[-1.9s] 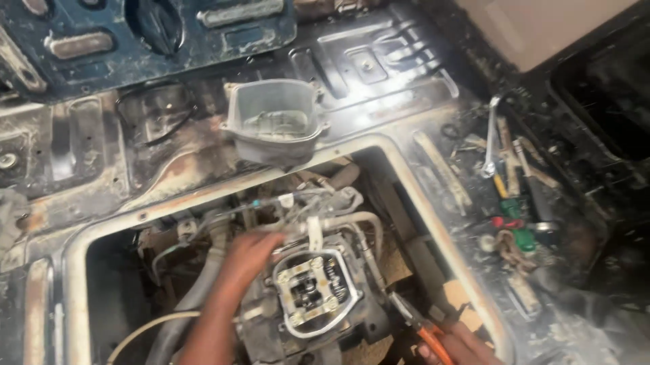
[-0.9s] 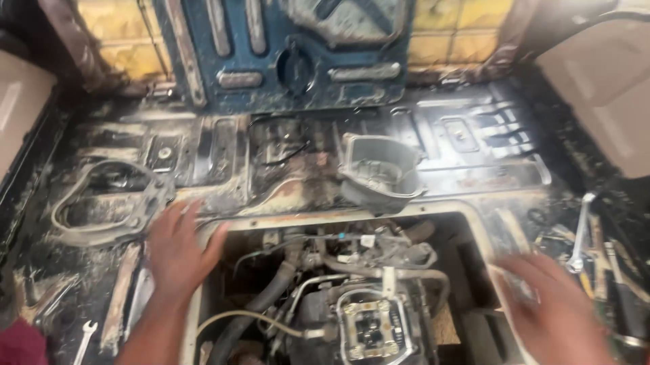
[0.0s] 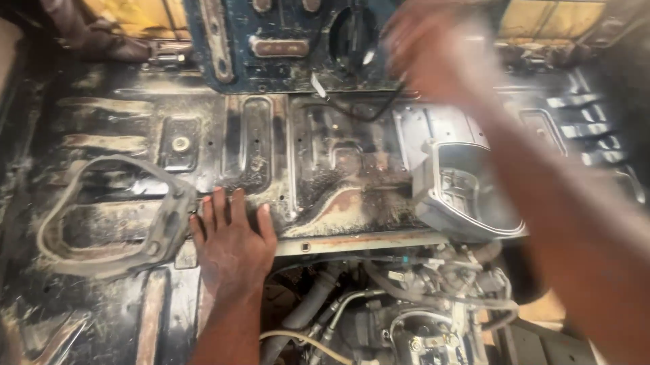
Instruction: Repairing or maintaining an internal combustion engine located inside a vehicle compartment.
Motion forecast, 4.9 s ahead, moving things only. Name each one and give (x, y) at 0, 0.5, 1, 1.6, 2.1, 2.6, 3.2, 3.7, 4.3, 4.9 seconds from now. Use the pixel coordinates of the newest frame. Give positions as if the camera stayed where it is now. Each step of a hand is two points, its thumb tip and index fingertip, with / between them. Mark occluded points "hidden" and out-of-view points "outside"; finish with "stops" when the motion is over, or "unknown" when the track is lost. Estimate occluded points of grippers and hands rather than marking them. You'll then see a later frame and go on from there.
black rubber gasket: (361, 91) (487, 168) (613, 245) (517, 200) (482, 182) (483, 177) (485, 184) (493, 175) (510, 170) (485, 183)
right hand: (401, 81)/(393, 66) (587, 315)/(590, 299) outside (558, 212)/(532, 212) (500, 223)/(477, 228) (485, 161)/(488, 151) (473, 150)/(467, 140) (480, 125)/(473, 123) (500, 116)/(491, 112) (459, 138)/(452, 133)

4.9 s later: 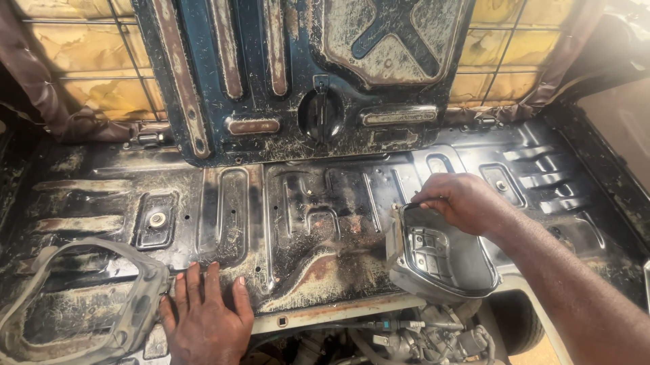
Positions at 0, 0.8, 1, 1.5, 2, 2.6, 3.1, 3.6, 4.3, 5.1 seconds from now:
grey metal valve cover: (442, 253) (442, 253) (442, 253) (442, 253) (442, 253) (442, 253) (442, 253) (442, 253) (430, 255) (424, 249)
black rubber gasket: (448, 249) (449, 247) (449, 247) (449, 248) (447, 256) (444, 248) (444, 248) (442, 247) (439, 248) (433, 243)
right hand: (420, 208)/(413, 202) (426, 208)/(426, 199) (425, 209)/(425, 202) (431, 206)/(429, 203) (454, 214)/(449, 220) (492, 246)/(492, 241) (488, 269)/(481, 260) (485, 288)/(481, 278) (443, 318)/(435, 287) (414, 290)/(403, 269)

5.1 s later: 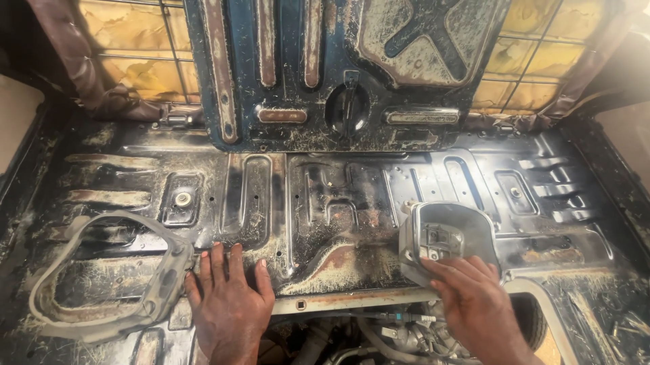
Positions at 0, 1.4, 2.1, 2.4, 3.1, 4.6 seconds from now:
grey metal valve cover: (448, 244) (440, 257) (446, 254) (445, 254) (450, 253) (453, 256)
black rubber gasket: (455, 240) (448, 252) (453, 248) (452, 249) (457, 250) (460, 253)
right hand: (434, 284)/(424, 263) (431, 233)/(420, 215) (417, 209)/(410, 198) (418, 212)/(415, 206) (470, 202)/(467, 206) (401, 287)/(417, 237)

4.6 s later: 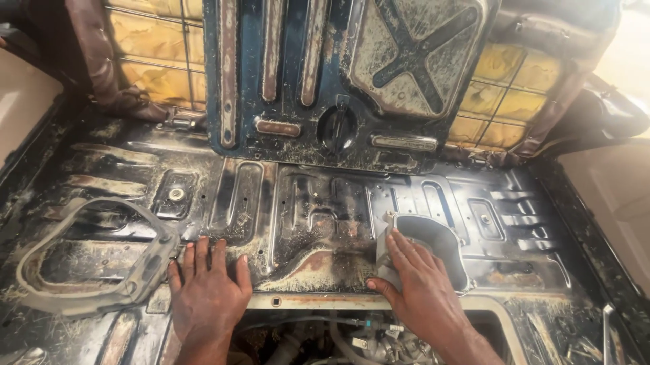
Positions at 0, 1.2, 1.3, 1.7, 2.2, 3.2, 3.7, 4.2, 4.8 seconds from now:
grey metal valve cover: (422, 254) (424, 254) (423, 253) (421, 253) (427, 242) outside outside outside outside
black rubber gasket: (429, 251) (431, 249) (429, 248) (427, 250) (430, 236) outside outside outside outside
left hand: (240, 258)/(215, 240) (241, 254)/(216, 238) (241, 255)/(216, 239) (242, 253)/(217, 235) (246, 246)/(223, 229) outside unknown
right hand: (374, 281)/(391, 236) (399, 213)/(399, 209) (398, 214)/(398, 210) (422, 195)/(420, 193) (494, 227)/(465, 240) outside outside unknown

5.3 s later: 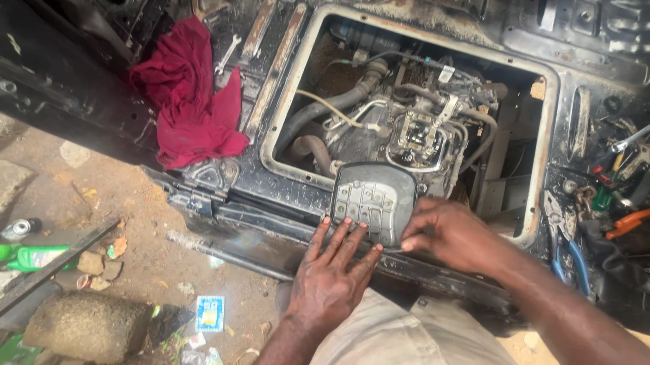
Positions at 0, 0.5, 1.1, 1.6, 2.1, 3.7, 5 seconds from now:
grey metal valve cover: (373, 206) (374, 205) (376, 204) (372, 205) (373, 204) (335, 235) (365, 239)
black rubber gasket: (373, 206) (374, 205) (376, 204) (372, 205) (376, 203) (338, 235) (365, 239)
crimson rag: (190, 98) (190, 98) (190, 98) (190, 98) (190, 98) (348, 273) (420, 209)
left hand: (369, 272)/(378, 248) (379, 270)/(390, 246) (383, 272)/(398, 244) (386, 274)/(394, 246) (395, 276)/(397, 250) (253, 291)/(254, 261) (330, 234)/(320, 226)
right hand: (402, 251)/(402, 245) (404, 251)/(405, 245) (418, 260)/(403, 249) (418, 271)/(413, 237) (429, 254)/(420, 218) (331, 321)/(322, 303) (396, 188)/(410, 175)

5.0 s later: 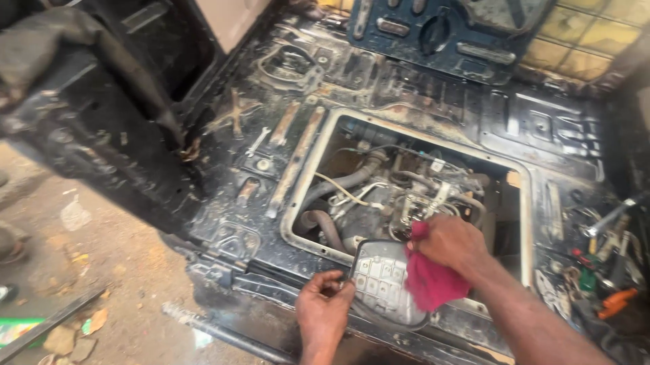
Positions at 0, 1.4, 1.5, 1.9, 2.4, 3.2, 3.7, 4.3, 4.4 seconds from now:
grey metal valve cover: (391, 284) (401, 286) (400, 284) (412, 287) (403, 282) (442, 288) (476, 290) (430, 172) (427, 170)
black rubber gasket: (391, 284) (401, 286) (400, 284) (412, 287) (403, 282) (440, 285) hidden hidden hidden
crimson rag: (432, 274) (439, 288) (445, 276) outside (489, 336) (531, 334) stops
left hand: (355, 285)/(344, 277) (390, 250)/(388, 239) (389, 248)/(387, 239) (392, 252)/(386, 238) (376, 269)/(361, 247) (403, 254)/(408, 252) (423, 190)/(411, 186) (448, 117)/(447, 134) (447, 117)/(445, 135)
right hand: (414, 245)/(425, 235) (451, 269)/(455, 258) (454, 262)/(460, 249) (485, 351)/(487, 338) (495, 319)/(504, 283) (479, 303)/(455, 286) (513, 317)/(516, 307) (419, 177)/(460, 172) (415, 177)/(454, 170)

